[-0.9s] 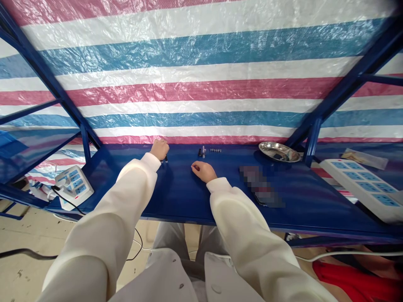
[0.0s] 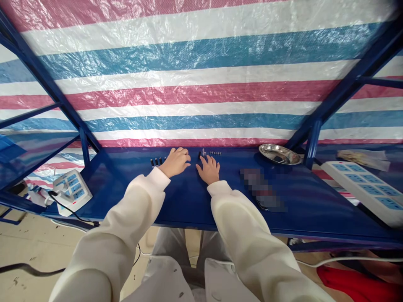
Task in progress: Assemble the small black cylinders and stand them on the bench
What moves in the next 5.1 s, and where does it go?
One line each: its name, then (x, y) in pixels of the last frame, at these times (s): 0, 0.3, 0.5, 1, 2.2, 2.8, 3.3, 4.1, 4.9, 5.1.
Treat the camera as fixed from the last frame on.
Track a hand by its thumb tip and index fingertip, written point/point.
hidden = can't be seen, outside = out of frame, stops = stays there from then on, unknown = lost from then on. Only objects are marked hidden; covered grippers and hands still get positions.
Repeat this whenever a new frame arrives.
small black cylinder: (200, 156) (200, 156) (200, 156) (200, 156) (200, 154) (188, 163) (186, 162) (194, 164) (193, 162) (191, 162)
small clear tube: hidden hidden hidden (217, 151) (224, 149) (217, 148) (195, 160) (197, 163) hidden hidden
left hand: (189, 163)/(189, 163) (192, 165)/(192, 166) (192, 164)/(193, 164) (202, 162)/(203, 155) (208, 159)/(205, 154) (192, 163)/(190, 162) (188, 159)/(187, 161) (194, 163)/(194, 162) stops
right hand: (198, 165)/(200, 157) (197, 164)/(200, 157) (200, 163)/(201, 157) (213, 159)/(212, 155) (219, 158)/(218, 153) (214, 155)/(214, 152) (203, 157)/(200, 160) (203, 157)/(199, 160) (199, 159)/(195, 160) (199, 159)/(195, 160)

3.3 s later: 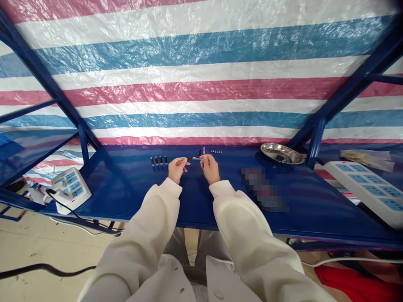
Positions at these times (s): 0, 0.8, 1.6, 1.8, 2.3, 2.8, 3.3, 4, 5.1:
small black cylinder: (186, 160) (194, 162) (194, 161) (191, 160) (171, 159) stops
small black cylinder: (200, 152) (200, 152) (200, 152) (200, 152) (200, 152) (200, 152) (200, 152) (200, 152) (184, 160)
left hand: (188, 157)/(187, 159) (194, 162)/(194, 161) (193, 163)/(193, 160) (192, 160)/(193, 158) (171, 157)/(171, 157) (168, 157)/(169, 157) (169, 158)/(170, 158) (200, 158)/(203, 147) (187, 160)/(187, 158)
right hand: (204, 155)/(200, 158) (203, 156)/(199, 159) (199, 158)/(195, 158) (199, 157)/(195, 159) (197, 162)/(195, 161) (197, 162)/(195, 161) (199, 162)/(196, 161) (204, 166)/(202, 166) (199, 156)/(200, 153)

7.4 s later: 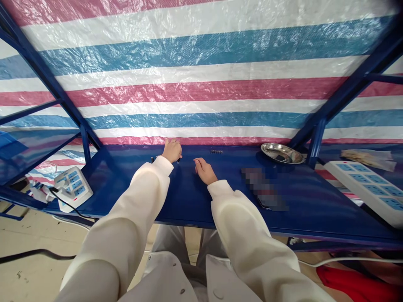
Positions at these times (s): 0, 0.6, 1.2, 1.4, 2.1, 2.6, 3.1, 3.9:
small black cylinder: (160, 158) (160, 158) (160, 158) (160, 158) (160, 158) (160, 158) (160, 158) (142, 158)
small black cylinder: (179, 158) (176, 158) (171, 169) (171, 169) hidden hidden hidden hidden
left hand: (182, 155)/(179, 157) (182, 156)/(176, 157) (198, 166)/(199, 171) (196, 173)/(195, 178) (181, 169)/(181, 166) (183, 166)/(185, 167) (181, 168)/(183, 170) (145, 160)/(142, 155)
right hand: (196, 161)/(193, 161) (196, 162)/(192, 162) (197, 166)/(194, 166) stops

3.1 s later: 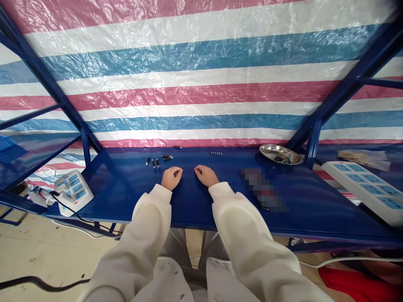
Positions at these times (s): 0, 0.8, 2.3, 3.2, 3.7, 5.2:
small black cylinder: (148, 161) (143, 161) (188, 165) (192, 165) (194, 163) (202, 152)
left hand: (181, 170)/(183, 172) (145, 162)/(142, 158) (196, 164)/(190, 164) (189, 159)/(187, 172) (187, 159)/(185, 167) (183, 162)/(185, 166)
right hand: (196, 171)/(194, 171) (196, 170)/(193, 171) (201, 158)/(201, 170) (197, 160)/(199, 171) (196, 162)/(196, 166) (201, 154)/(201, 155)

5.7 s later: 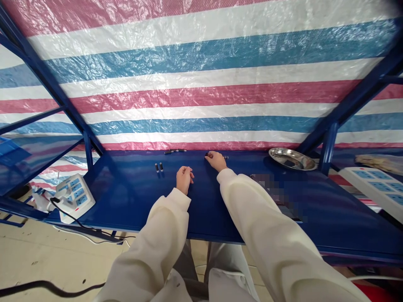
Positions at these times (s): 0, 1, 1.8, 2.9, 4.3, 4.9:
small black cylinder: (169, 152) (169, 152) (169, 152) (172, 151) (169, 152) (176, 165)
small black cylinder: (179, 150) (179, 150) (179, 150) (179, 150) (182, 155) (188, 156)
left hand: (190, 166)/(191, 171) (190, 168)/(192, 172) (186, 160)/(187, 160) (170, 154)/(175, 150) (168, 155)/(169, 154) (177, 167)/(178, 166)
right hand: (207, 157)/(206, 157) (210, 159)/(209, 157) (198, 165)/(196, 163) (182, 153)/(181, 151) (183, 158)/(183, 157) (189, 160)/(186, 157)

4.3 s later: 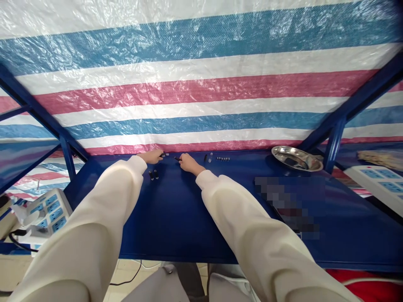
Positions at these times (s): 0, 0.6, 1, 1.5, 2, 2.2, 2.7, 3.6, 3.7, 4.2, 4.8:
small black cylinder: (164, 155) (173, 174) (169, 177) (164, 180) (140, 178) (143, 180) (144, 179) (165, 179) (168, 173) (168, 174) hidden
small black cylinder: (179, 159) (187, 164) (186, 188) (176, 185) (171, 175) (168, 172) (171, 173) (177, 175) (177, 176) (175, 173) (175, 172)
left hand: (163, 159)/(163, 158) (174, 176)/(175, 175) unknown
right hand: (180, 162)/(179, 161) (187, 166)/(183, 163) (181, 188)/(179, 185) (175, 185)/(176, 183) (169, 177)/(169, 176) (169, 175)/(169, 174) (170, 175)/(170, 173) (173, 177)/(174, 177) (173, 178)/(175, 179) (173, 176)/(173, 177) (171, 175)/(172, 174)

